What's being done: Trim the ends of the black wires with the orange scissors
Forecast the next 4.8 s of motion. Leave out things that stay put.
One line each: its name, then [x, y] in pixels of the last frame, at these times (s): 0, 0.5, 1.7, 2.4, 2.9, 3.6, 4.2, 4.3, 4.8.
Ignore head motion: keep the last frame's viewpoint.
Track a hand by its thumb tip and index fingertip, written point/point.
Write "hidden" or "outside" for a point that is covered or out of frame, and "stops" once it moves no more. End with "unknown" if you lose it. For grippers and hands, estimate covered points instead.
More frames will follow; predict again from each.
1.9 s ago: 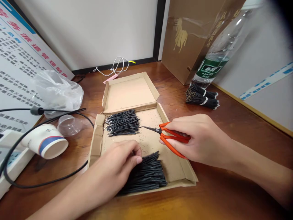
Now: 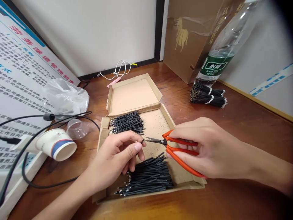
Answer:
orange-handled scissors: [172, 145] [171, 149] stops
right hand: [170, 146]/[183, 154] [171, 149]/[187, 161] [171, 147]/[185, 161] [172, 150]/[189, 163] [171, 149]/[190, 163] [171, 151]/[189, 164] [173, 150]/[186, 166] [173, 150]/[184, 165] [170, 150]/[189, 165]

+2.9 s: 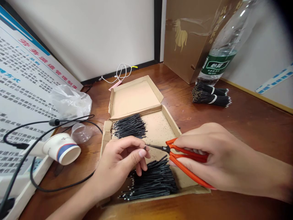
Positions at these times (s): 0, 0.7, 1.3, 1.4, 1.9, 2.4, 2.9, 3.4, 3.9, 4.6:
right hand: [175, 152]/[194, 166] [174, 154]/[193, 168] [176, 153]/[190, 169] [176, 153]/[188, 168] [174, 153]/[194, 169] [172, 153]/[190, 167] [173, 154]/[195, 167] [176, 152]/[196, 168] [176, 154]/[193, 169] [179, 150]/[193, 162]

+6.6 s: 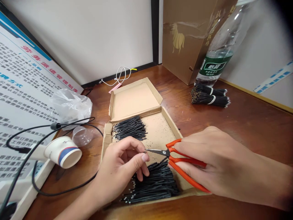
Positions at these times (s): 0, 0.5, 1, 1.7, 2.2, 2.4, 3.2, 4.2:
orange-handled scissors: [174, 156] [175, 157] [174, 155] [180, 139] [178, 138] [178, 138] [179, 152] [175, 155]
short black wire: [142, 152] [142, 152] [142, 152] [136, 144] hidden hidden hidden hidden
short black wire: hidden hidden hidden hidden hidden [153, 167] [147, 150] [143, 150]
left hand: [151, 153]/[144, 156] [151, 153]/[144, 155] [151, 153]/[144, 157] [135, 144]/[139, 148] [151, 169]/[153, 175] [152, 170]/[155, 171] [147, 153]/[149, 158] [146, 150]/[149, 158]
right hand: [177, 154]/[191, 168] [176, 157]/[192, 170] [176, 154]/[193, 169] [179, 139]/[190, 151] [177, 139]/[184, 147] [176, 138]/[183, 147] [175, 153]/[185, 162] [176, 155]/[195, 169]

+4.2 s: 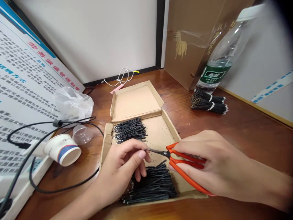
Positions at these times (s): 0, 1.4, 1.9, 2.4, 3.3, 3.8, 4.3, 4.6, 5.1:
right hand: [175, 157]/[193, 172] [172, 160]/[192, 175] [173, 159]/[192, 174] [174, 159]/[188, 173] [173, 158]/[187, 172] [174, 159]/[184, 171] [175, 159]/[184, 171] [175, 157]/[184, 170] [175, 157]/[188, 172]

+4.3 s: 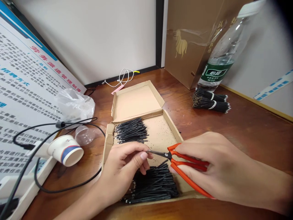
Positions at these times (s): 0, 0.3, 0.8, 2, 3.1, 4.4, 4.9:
orange-handled scissors: [176, 158] [176, 158] [175, 158] [176, 158] [176, 156] [178, 151] [180, 149]
short black wire: [145, 152] [145, 151] [144, 151] [145, 150] [144, 150] [138, 147] hidden
left hand: [149, 152]/[153, 159] [148, 151]/[154, 160] [147, 151]/[153, 161] [146, 150]/[151, 161] [145, 150]/[151, 159] [138, 147]/[140, 151] [145, 155]/[148, 159]
right hand: [176, 159]/[186, 170] [177, 156]/[186, 170] [176, 157]/[190, 172] [176, 157]/[187, 170] [178, 155]/[193, 171] [180, 149]/[186, 161] [178, 148]/[181, 155]

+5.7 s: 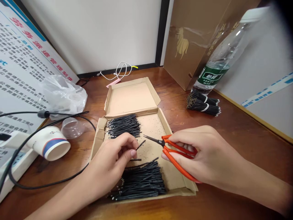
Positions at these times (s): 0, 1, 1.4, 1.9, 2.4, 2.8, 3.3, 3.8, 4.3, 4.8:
orange-handled scissors: [169, 147] [166, 157] [165, 157] [166, 157] stops
left hand: [134, 148]/[136, 154] [139, 150]/[140, 162] [141, 150]/[142, 162] [142, 148]/[139, 153] [141, 149]/[140, 157] [141, 150]/[140, 159] [141, 150]/[142, 159] [140, 150]/[142, 159] [141, 149]/[141, 157] [141, 150]/[143, 160]
right hand: [166, 148]/[171, 153] [163, 157]/[181, 167] [163, 157]/[178, 169] [162, 157]/[181, 169] [164, 157]/[179, 171] [163, 159]/[178, 171] [165, 160]/[181, 173] [164, 162]/[186, 174] [164, 160]/[184, 173] [167, 159]/[179, 173]

